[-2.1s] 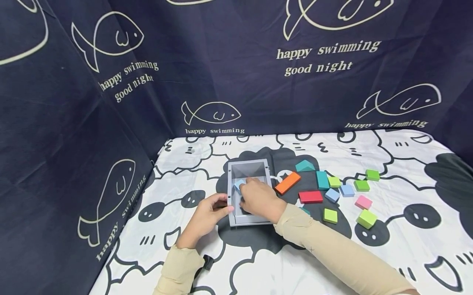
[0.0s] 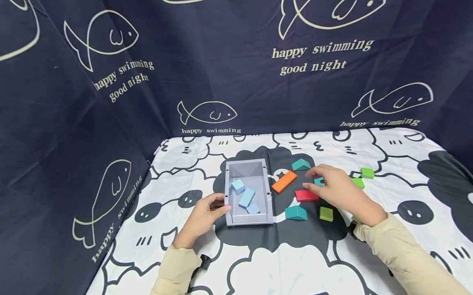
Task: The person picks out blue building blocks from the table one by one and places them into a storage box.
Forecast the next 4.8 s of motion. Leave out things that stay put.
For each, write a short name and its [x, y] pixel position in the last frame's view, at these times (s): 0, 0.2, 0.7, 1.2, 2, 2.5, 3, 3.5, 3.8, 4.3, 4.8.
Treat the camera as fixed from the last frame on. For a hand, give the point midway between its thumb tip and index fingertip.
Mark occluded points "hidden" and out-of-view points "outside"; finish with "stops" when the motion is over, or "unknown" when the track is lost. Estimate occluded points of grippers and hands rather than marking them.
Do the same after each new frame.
right hand: [310, 182] [316, 182] [322, 186] [327, 191] [330, 196] [331, 196] [331, 196] [330, 195] [329, 194] [327, 189] [325, 185]

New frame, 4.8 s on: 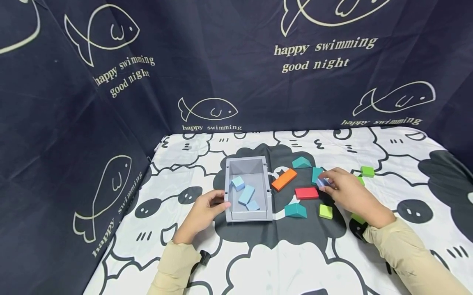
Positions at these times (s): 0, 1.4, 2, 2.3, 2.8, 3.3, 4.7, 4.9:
light blue square block: [324, 183] [286, 175] [263, 178] [256, 184] [253, 192] hidden hidden hidden
right hand: [325, 184] [288, 176] [263, 180] [258, 185] [257, 188] [257, 191] [256, 197] [256, 198]

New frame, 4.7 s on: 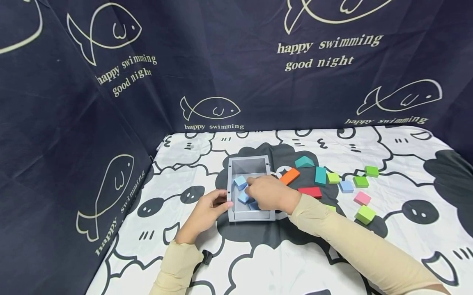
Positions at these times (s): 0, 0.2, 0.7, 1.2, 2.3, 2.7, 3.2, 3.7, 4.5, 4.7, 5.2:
right hand: [258, 197] [258, 197] [258, 198] [258, 197] [255, 198] [277, 183] [309, 172] [336, 173] [343, 185] stops

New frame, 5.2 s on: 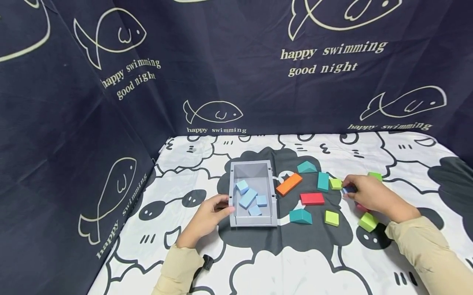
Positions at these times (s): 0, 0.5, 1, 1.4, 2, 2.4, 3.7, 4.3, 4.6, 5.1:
light blue square block: [348, 190] [349, 190] [349, 190] [351, 185] [337, 177] [315, 178] [269, 186] [248, 198] [240, 205] [241, 207]
right hand: [349, 193] [350, 192] [351, 191] [351, 187] [336, 178] [317, 179] [270, 188] [249, 202] [243, 209] [243, 213]

